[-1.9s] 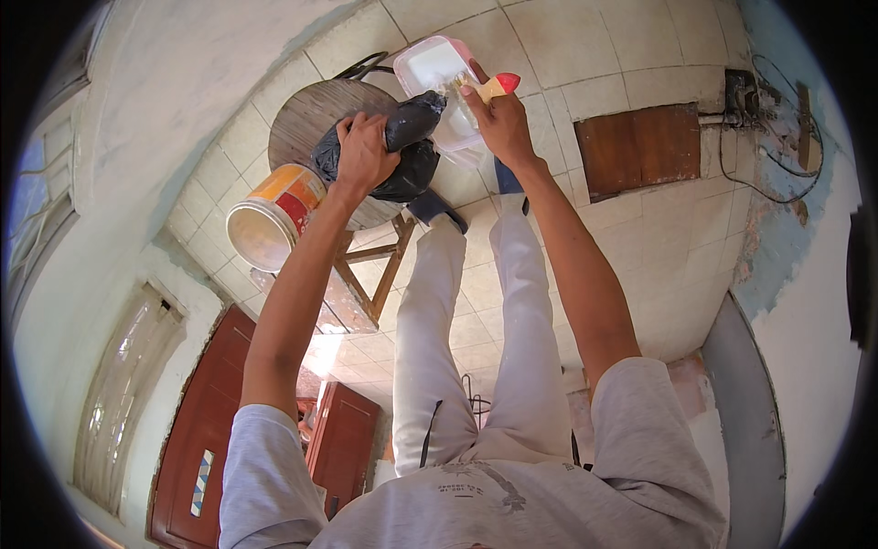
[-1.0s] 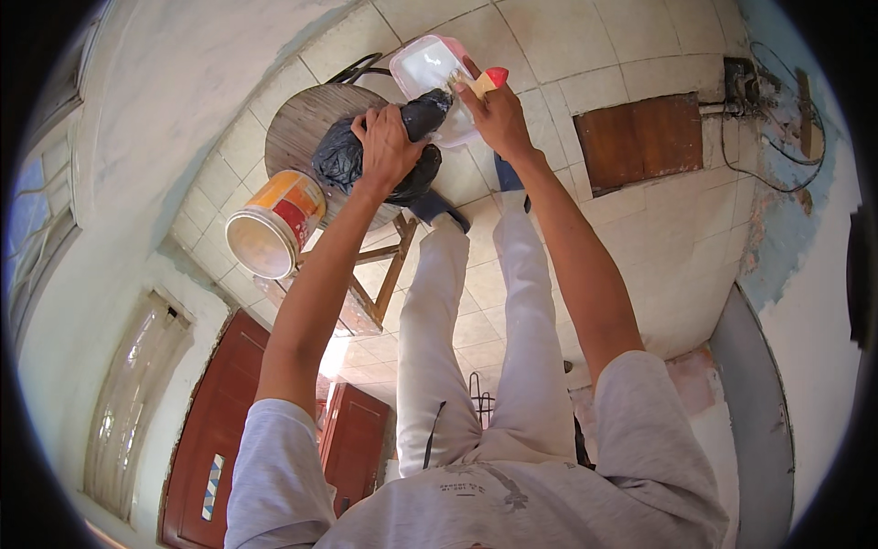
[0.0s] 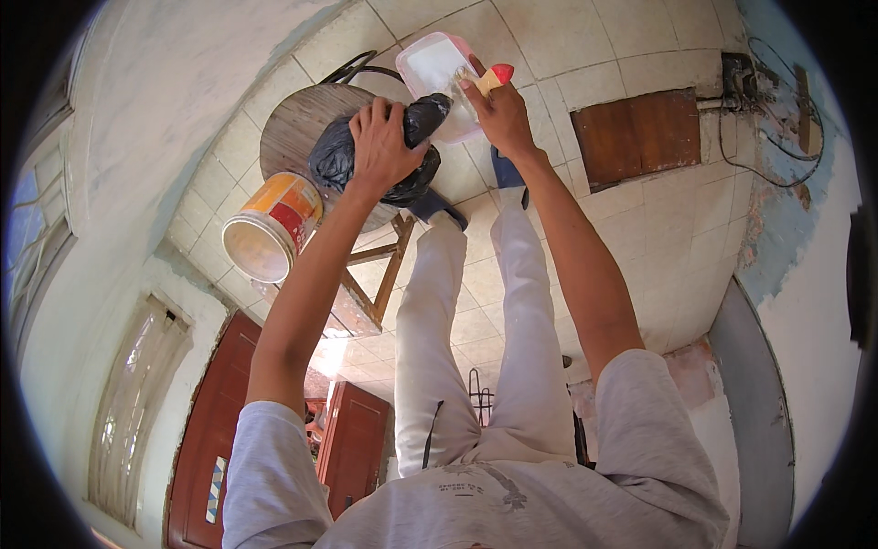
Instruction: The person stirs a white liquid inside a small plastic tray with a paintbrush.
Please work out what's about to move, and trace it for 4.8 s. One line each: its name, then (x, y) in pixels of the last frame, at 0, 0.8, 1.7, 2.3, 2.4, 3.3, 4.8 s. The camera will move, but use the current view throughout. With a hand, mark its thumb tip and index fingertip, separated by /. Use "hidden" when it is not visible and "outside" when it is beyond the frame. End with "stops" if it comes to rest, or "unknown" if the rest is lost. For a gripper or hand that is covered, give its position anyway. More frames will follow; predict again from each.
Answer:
left hand: (425, 142)/(407, 113) (411, 149)/(368, 114) (408, 157)/(347, 116) (389, 154)/(353, 125) (385, 151)/(353, 123) (391, 145)/(350, 102) (405, 140)/(396, 105)
right hand: (460, 86)/(472, 61) (459, 87)/(470, 65) (459, 86)/(469, 62) (452, 87)/(460, 63) (451, 87)/(459, 60) (449, 92)/(465, 89) (449, 90)/(464, 100)

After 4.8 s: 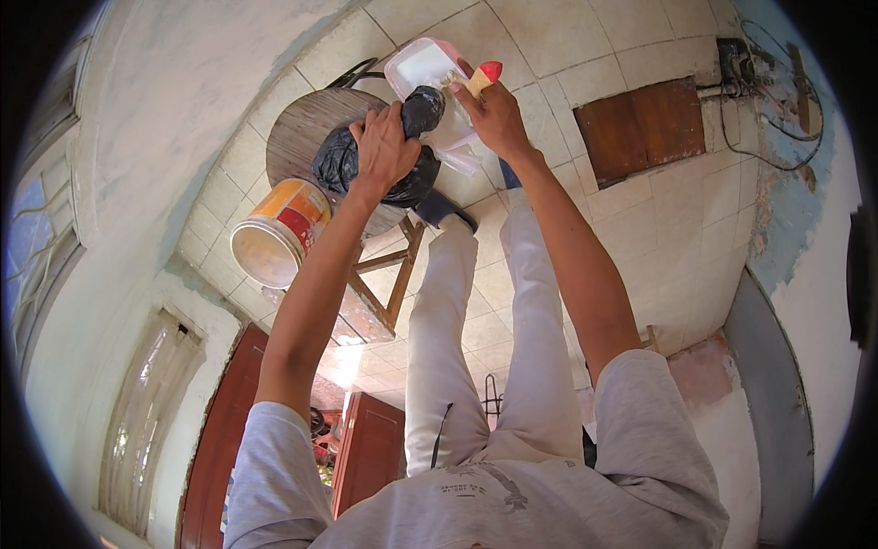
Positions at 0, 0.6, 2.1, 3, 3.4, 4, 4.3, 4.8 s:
small pink-white plastic tray: (434, 80) (431, 80) (436, 89) (444, 84) (443, 83) (448, 80) (455, 79) (462, 78)
paintbrush with red-tipped wooden handle: (475, 84) (473, 84) (484, 91) (494, 86) (497, 85) (496, 83) (503, 86) (508, 89)
left hand: (411, 141)/(400, 107) (411, 132)/(404, 104) (413, 132)/(403, 133) (439, 137)/(417, 128) (444, 125)/(418, 124) (439, 132)/(423, 122) (441, 128)/(422, 126) (449, 136)/(421, 127)
right hand: (451, 88)/(467, 99) (449, 91)/(463, 98) (459, 92)/(468, 69) (469, 83)/(469, 75) (472, 80)/(470, 76) (472, 75)/(476, 64) (483, 74)/(478, 81) (486, 76)/(495, 64)

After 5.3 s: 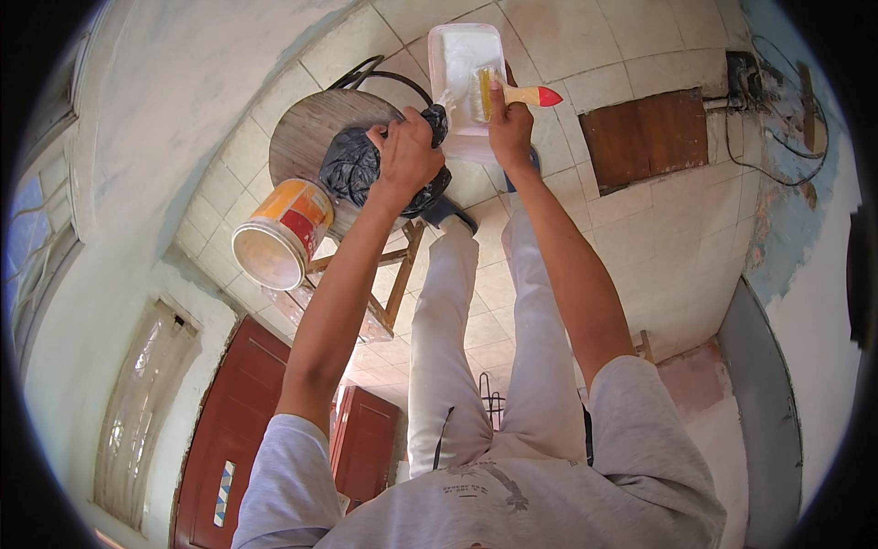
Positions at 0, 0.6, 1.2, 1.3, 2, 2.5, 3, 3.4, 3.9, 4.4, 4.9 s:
small pink-white plastic tray: (468, 82) (466, 88) (466, 83) (468, 83) (464, 81) (473, 75) (485, 75) (492, 74) (480, 83) (480, 83) (498, 86)
paintbrush with red-tipped wooden handle: (513, 95) (509, 99) (506, 94) (507, 94) (508, 95) (518, 92) (531, 96) (536, 96) (520, 101) (523, 105) (535, 117)
left hand: (428, 146)/(420, 133) (434, 133)/(422, 130) (434, 141)/(419, 142) (434, 141)/(420, 142) (439, 135)/(428, 132) (440, 130)/(432, 129) (441, 133)/(435, 126) (446, 137)/(432, 117) (442, 141)/(441, 127) (449, 136)/(436, 130) (448, 124)/(432, 126)
right hand: (492, 82)/(503, 69) (489, 88)/(500, 69) (488, 84)/(497, 70) (488, 84)/(498, 69) (485, 83)/(496, 71) (497, 79)/(507, 68) (509, 81)/(506, 86) (515, 79)/(504, 102) (504, 87)/(515, 73) (505, 88)/(502, 85) (524, 97)/(512, 98)

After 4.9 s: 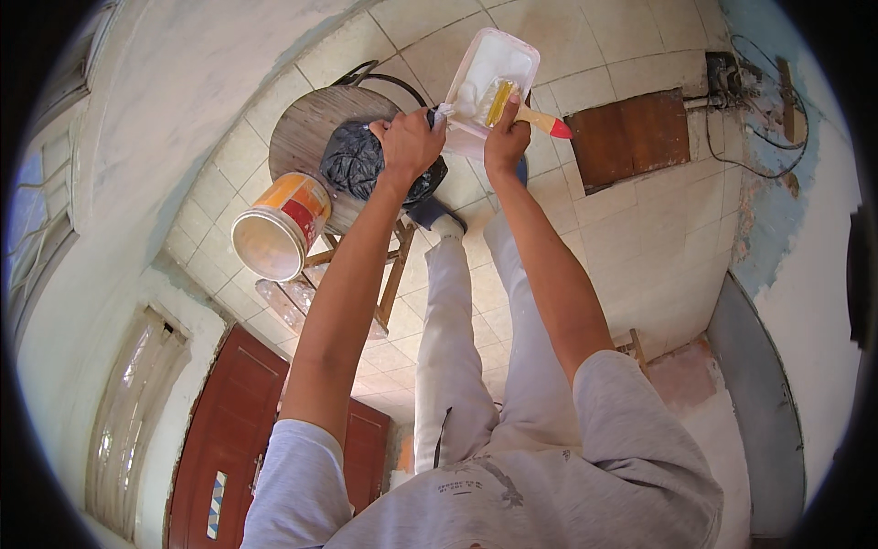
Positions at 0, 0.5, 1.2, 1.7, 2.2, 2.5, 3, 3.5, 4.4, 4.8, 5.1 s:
small pink-white plastic tray: (491, 85) (512, 86) (488, 85) (444, 82) (458, 124) (454, 136) (418, 268) outside outside outside outside
paintbrush with red-tipped wooden handle: (525, 114) (545, 115) (531, 119) (499, 118) (508, 161) (506, 175) (510, 315) outside hidden hidden hidden
black plastic bag of white paint: (373, 159) (375, 159) (352, 177) (300, 171) (321, 171) (302, 201) stops
left hand: (444, 120)/(428, 123) (441, 120)/(426, 119) (375, 172)/(363, 154) (359, 187)/(342, 168) (385, 178)/(347, 162) (387, 199)/(332, 178) (316, 287)/(343, 257) (226, 503)/(286, 510) outside outside outside
right hand: (516, 95)/(504, 97) (536, 97)/(519, 100) (517, 101)/(497, 106) (477, 102)/(463, 103) (486, 143)/(473, 143) (487, 159)/(474, 156) (466, 319)/(458, 283) outside unknown

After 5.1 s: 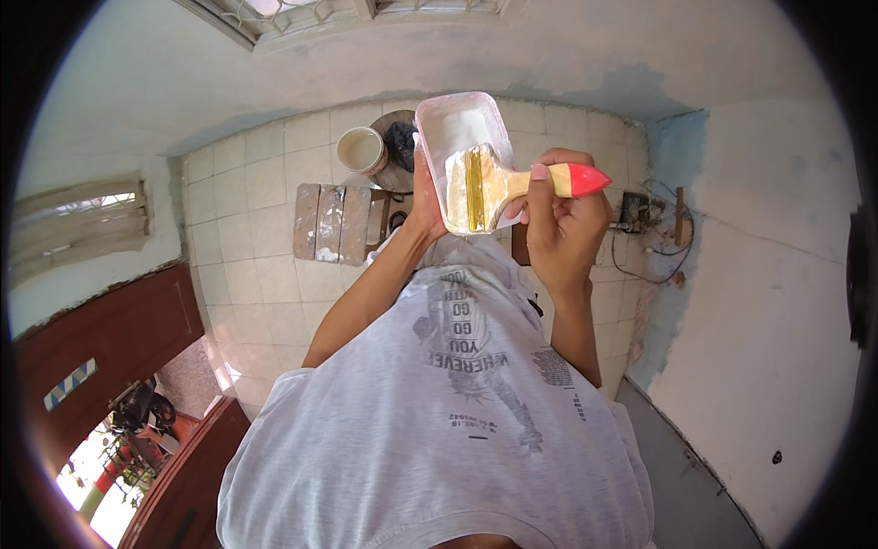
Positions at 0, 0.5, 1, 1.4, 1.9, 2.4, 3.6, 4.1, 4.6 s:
small pink-white plastic tray: (468, 162) (458, 163) (455, 148) (450, 137) (449, 138) (459, 142) (456, 153) (448, 151) (455, 152)
paintbrush with red-tipped wooden handle: (521, 184) (516, 171) (512, 143) (499, 132) (504, 125) (516, 114) (475, 130) (462, 157) (493, 137)
left hand: (419, 137)/(477, 130) (413, 138)/(467, 128) (408, 119)/(462, 112) (407, 113)/(458, 102) (400, 111)/(455, 99) (408, 113)/(462, 99) (412, 126)/(456, 108) (398, 132)/(456, 111) (410, 126)/(455, 109)
right hand: (533, 173)/(533, 172) (523, 161)/(526, 158) (512, 137)/(518, 134) (503, 126)/(509, 122) (507, 121)/(513, 117) (510, 112)/(520, 109) (470, 132)/(483, 130) (466, 150)/(475, 145) (487, 128)/(498, 126)

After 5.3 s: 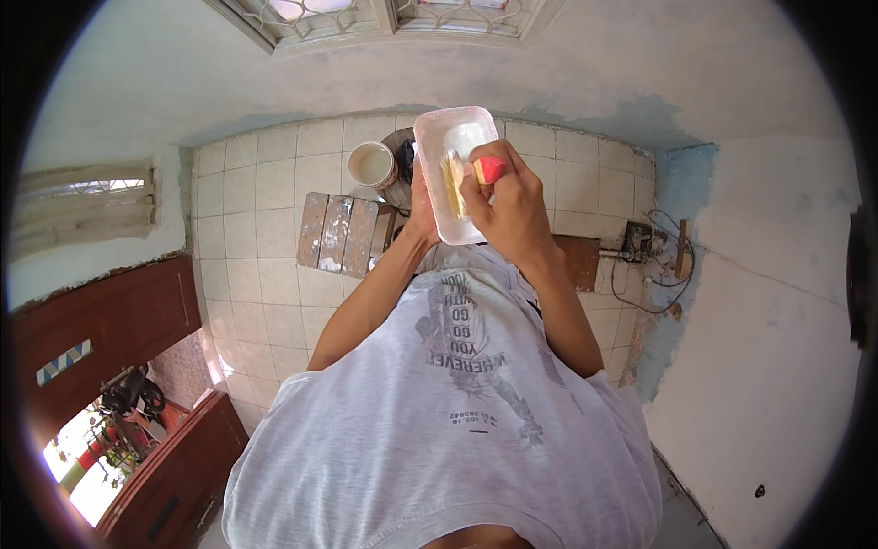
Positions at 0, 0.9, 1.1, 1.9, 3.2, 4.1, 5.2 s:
small pink-white plastic tray: (458, 173) (456, 175) (463, 179) (457, 181) (500, 198) (407, 170) (389, 183)
paintbrush with red-tipped wooden handle: (468, 176) (462, 178) (490, 170) (470, 178) (556, 186) (398, 165) (383, 156)
left hand: (420, 149)/(468, 131) (417, 149)/(467, 137) (425, 146)/(472, 138) (424, 152)/(469, 139) (456, 170)/(500, 147) (367, 146)/(413, 134) (350, 153)/(398, 149)
right hand: (474, 171)/(484, 165) (468, 171)/(475, 168) (479, 168)/(489, 165) (471, 175)/(481, 172) (554, 179)/(561, 177) (405, 159)/(409, 155) (388, 154)/(391, 149)

